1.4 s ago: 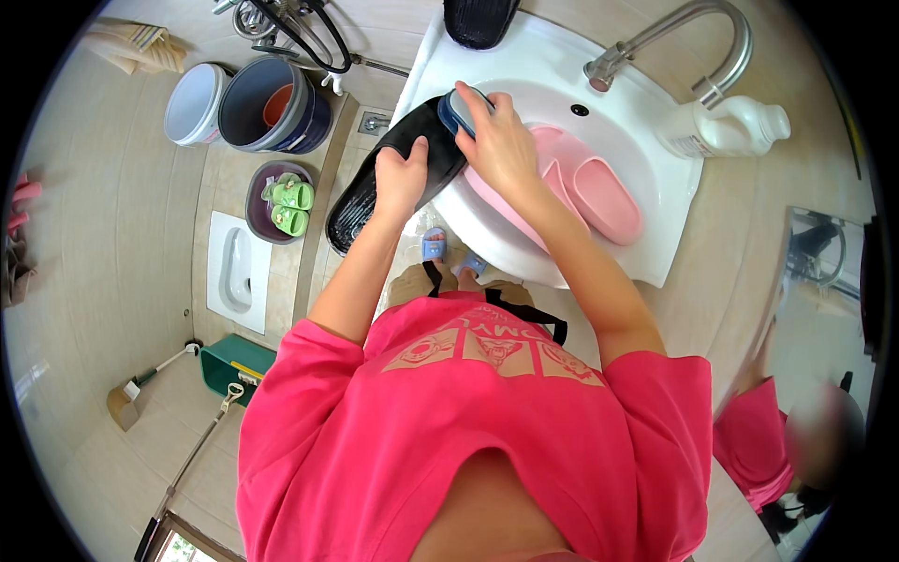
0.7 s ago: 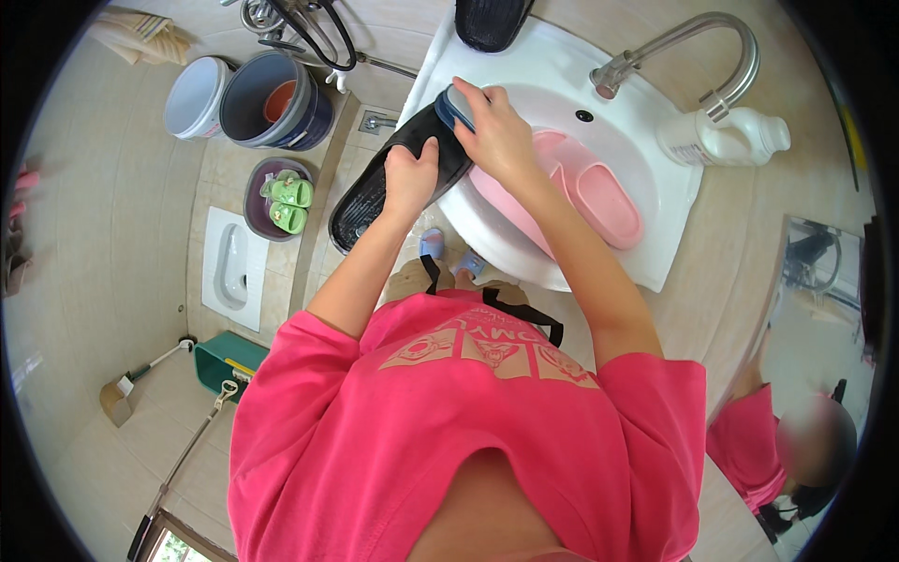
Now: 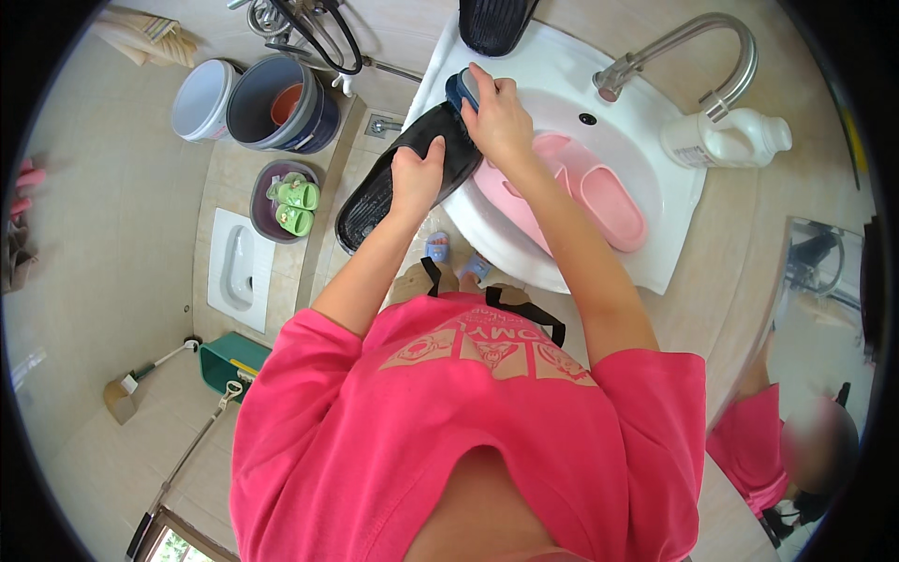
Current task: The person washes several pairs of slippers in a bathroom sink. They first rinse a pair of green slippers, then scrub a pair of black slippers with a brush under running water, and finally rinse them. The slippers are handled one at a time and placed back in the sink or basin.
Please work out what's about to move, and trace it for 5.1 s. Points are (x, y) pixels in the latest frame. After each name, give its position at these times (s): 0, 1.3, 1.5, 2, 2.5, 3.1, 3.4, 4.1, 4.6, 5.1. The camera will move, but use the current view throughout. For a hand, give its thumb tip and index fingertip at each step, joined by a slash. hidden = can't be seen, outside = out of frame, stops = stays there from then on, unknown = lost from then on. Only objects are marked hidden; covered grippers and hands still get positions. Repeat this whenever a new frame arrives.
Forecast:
black slipper: (405, 174) (437, 148) (430, 155) (431, 171) (449, 161) (441, 144) (433, 142) (433, 140) (456, 165) (450, 168)
blue scrub brush: (466, 91) (462, 163) (490, 113) (462, 116) (517, 79) (521, 89) (472, 120) (567, 117) (440, 157) (497, 91)
left hand: (440, 137)/(434, 147) (409, 105)/(442, 113) (423, 108)/(450, 117) (504, 161)/(493, 157) (507, 163)/(491, 178) (459, 117)/(470, 134) (429, 100)/(461, 105) (411, 219)/(432, 171) (402, 194)/(405, 160) (402, 187)/(407, 158)
right hand: (469, 99)/(484, 64) (459, 182)/(492, 139) (481, 126)/(508, 87) (466, 134)/(455, 89) (516, 92)/(516, 53) (515, 95)/(534, 60) (468, 136)/(495, 96) (567, 110)/(586, 88) (440, 177)/(438, 129) (493, 98)/(505, 65)

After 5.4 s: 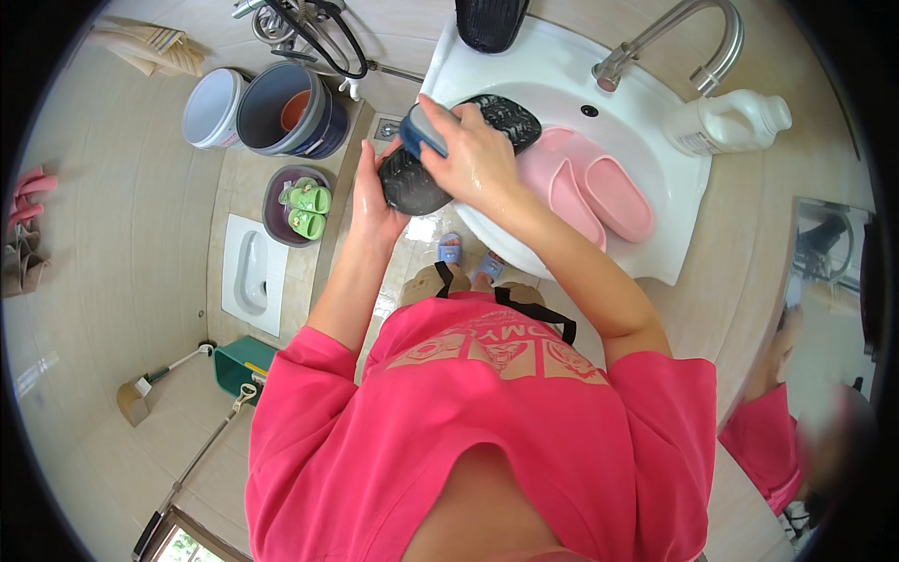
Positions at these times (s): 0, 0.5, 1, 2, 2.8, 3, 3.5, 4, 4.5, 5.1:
black slipper: (458, 152) (463, 143) (463, 143) (467, 137) (468, 137) (465, 139) (468, 137) (471, 135) (460, 138) (423, 192)
blue scrub brush: (426, 133) (445, 124) (442, 130) (406, 144) (447, 128) (491, 105) (421, 144) (454, 137) (503, 114) (451, 127)
left hand: (367, 142)/(411, 131) (370, 133)/(421, 125) (374, 136)/(422, 128) (378, 147)/(422, 128) (398, 141)/(443, 129) (406, 141)/(451, 128) (393, 139)/(441, 126) (400, 132)/(440, 125) (409, 142)/(439, 130) (374, 210)/(395, 191)
right hand: (425, 151)/(423, 102) (445, 138)/(442, 89) (444, 147)/(438, 95) (408, 160)/(399, 110) (443, 144)/(442, 97) (485, 118)/(490, 80) (423, 163)/(416, 110) (453, 155)/(467, 102) (498, 126)/(517, 91) (452, 138)/(450, 100)

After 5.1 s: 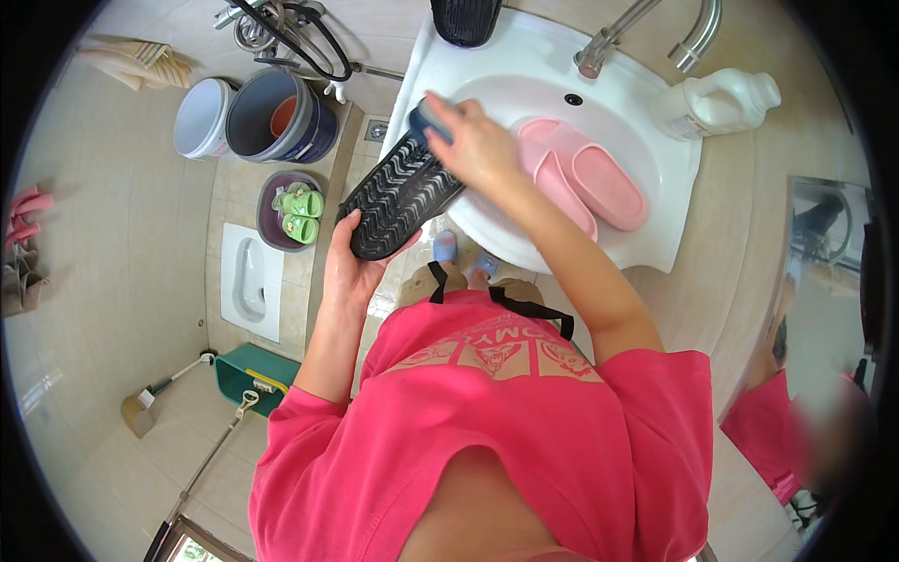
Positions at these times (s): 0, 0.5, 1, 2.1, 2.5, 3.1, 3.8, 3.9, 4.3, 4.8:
black slipper: (407, 190) (416, 172) (428, 197) (428, 191) (421, 193) (598, 142) (599, 172) stops
black slipper: (465, 14) (465, 14) (465, 14) (465, 14) (465, 14) (465, 14) (465, 14) outside (402, 31) (400, 118)
blue scrub brush: (433, 124) (472, 100) (403, 144) (483, 89) (524, 98) (696, 171) (612, 120) (593, 111) (546, 99) (463, 87)
left hand: (359, 211)/(379, 191) (371, 200)/(361, 147) (440, 235)/(407, 167) (445, 228)/(406, 153) (436, 228)/(400, 150) (606, 186)/(635, 182) outside outside (409, 3)/outside (392, 163)/(340, 108)
right hand: (433, 135)/(430, 97) (468, 111)/(479, 76) (407, 164)/(394, 115) (474, 101)/(474, 65) (522, 103)/(527, 68) (692, 168)/(718, 140) (611, 128)/(627, 88) (592, 122)/(603, 79) (546, 109)/(555, 65) (462, 94)/(459, 57)

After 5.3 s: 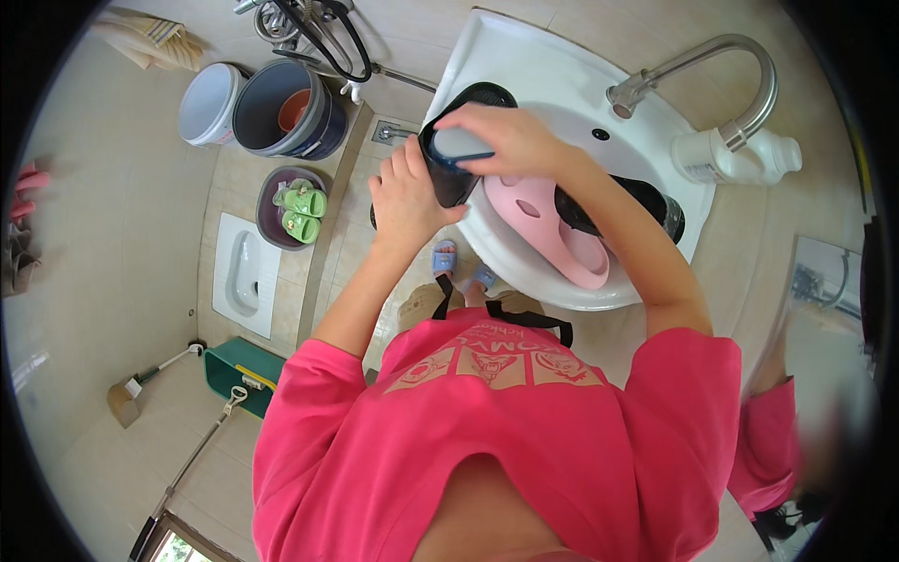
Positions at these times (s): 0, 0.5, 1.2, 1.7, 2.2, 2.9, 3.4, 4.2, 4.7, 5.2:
black slipper: (441, 157) (444, 152) (444, 154) (445, 151) (445, 153) (445, 157) (456, 156) (475, 130) (470, 104) (470, 103)
blue scrub brush: (458, 146) (485, 93) (483, 106) (509, 105) (450, 140) (458, 147) (508, 92) (576, 103) (537, 70) (554, 77)
left hand: (455, 208)/(412, 137) (455, 209)/(411, 137) (459, 209)/(411, 137) (457, 209)/(408, 137) (458, 209)/(412, 138) (456, 209)/(411, 136) (461, 201)/(429, 130) (460, 87)/(447, 91) (490, 88)/(484, 86) (488, 89)/(479, 92)
right hand: (468, 165)/(446, 127) (496, 101)/(473, 70) (493, 121)/(467, 89) (518, 113)/(494, 90) (460, 158)/(434, 122) (478, 156)/(448, 126) (512, 110)/(502, 75) (571, 94)/(593, 68) (535, 79)/(553, 50) (548, 96)/(558, 60)

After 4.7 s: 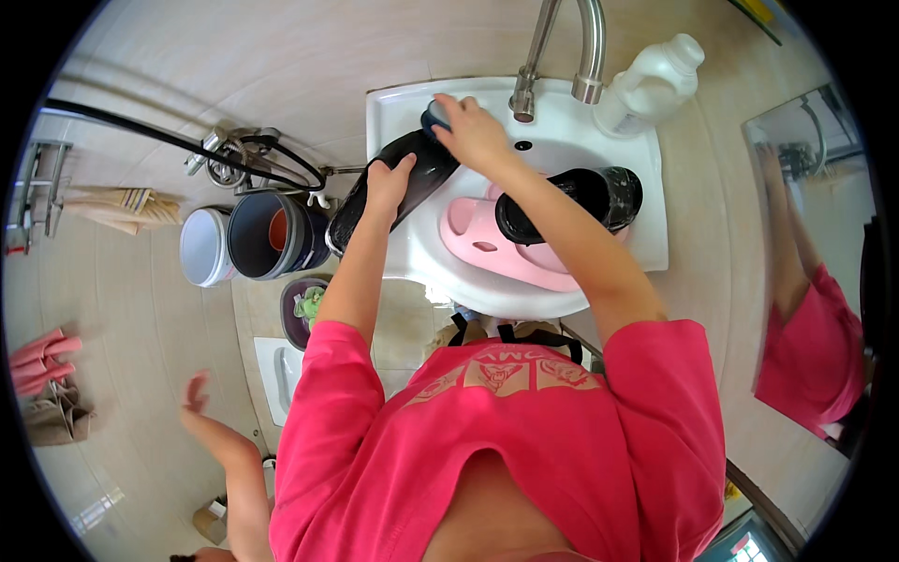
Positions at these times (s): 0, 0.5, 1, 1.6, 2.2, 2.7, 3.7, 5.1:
black slipper: (393, 184) (395, 184) (393, 181) (395, 150) (411, 115) (399, 173) (405, 172) (407, 174)
blue scrub brush: (440, 121) (453, 121) (482, 148) (505, 137) (500, 132) (407, 138) (448, 99) (452, 123)
left hand: (412, 156)/(410, 154) (412, 157)/(409, 162) (405, 149)/(409, 161) (421, 146)/(397, 165) (393, 147)/(385, 127) (385, 151)/(396, 163) stops
right hand: (442, 129)/(444, 96) (457, 141)/(447, 105) (484, 163)/(478, 127) (505, 142)/(510, 105) (494, 131)/(516, 101) (405, 153)/(400, 116) (450, 106)/(458, 78) (446, 139)/(444, 103)

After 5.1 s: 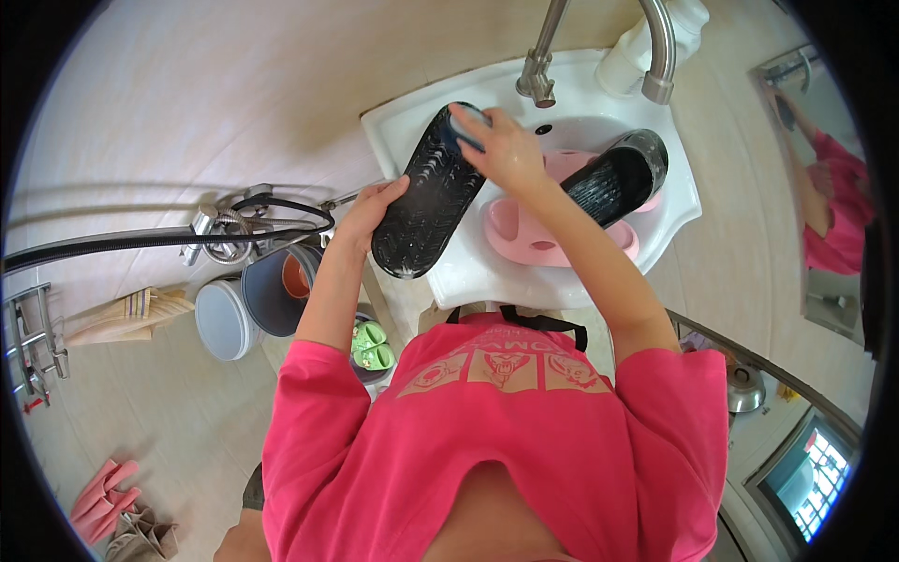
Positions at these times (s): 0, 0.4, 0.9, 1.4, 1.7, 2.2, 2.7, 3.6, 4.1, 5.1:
black slipper: (431, 194) (428, 191) (425, 192) (435, 191) (433, 191) (437, 188) (434, 190) (396, 153) (424, 170) (422, 188)
blue scrub brush: (466, 129) (479, 132) (460, 160) (436, 209) (475, 122) (469, 88) (487, 106) (465, 130) (486, 123) (417, 158)
left hand: (404, 179)/(417, 190) (402, 176)/(415, 190) (401, 177)/(415, 189) (405, 177)/(418, 189) (407, 178)/(420, 188) (409, 177)/(420, 186) (408, 177)/(421, 187) (475, 182)/(481, 173) (426, 212)/(399, 143) (440, 220)/(395, 165)
right hand: (464, 147)/(453, 109) (477, 144)/(472, 106) (462, 180)/(456, 133) (446, 222)/(424, 181) (473, 140)/(465, 101) (454, 113)/(449, 80) (487, 110)/(503, 73) (468, 144)/(472, 101) (478, 130)/(495, 91) (426, 169)/(409, 127)

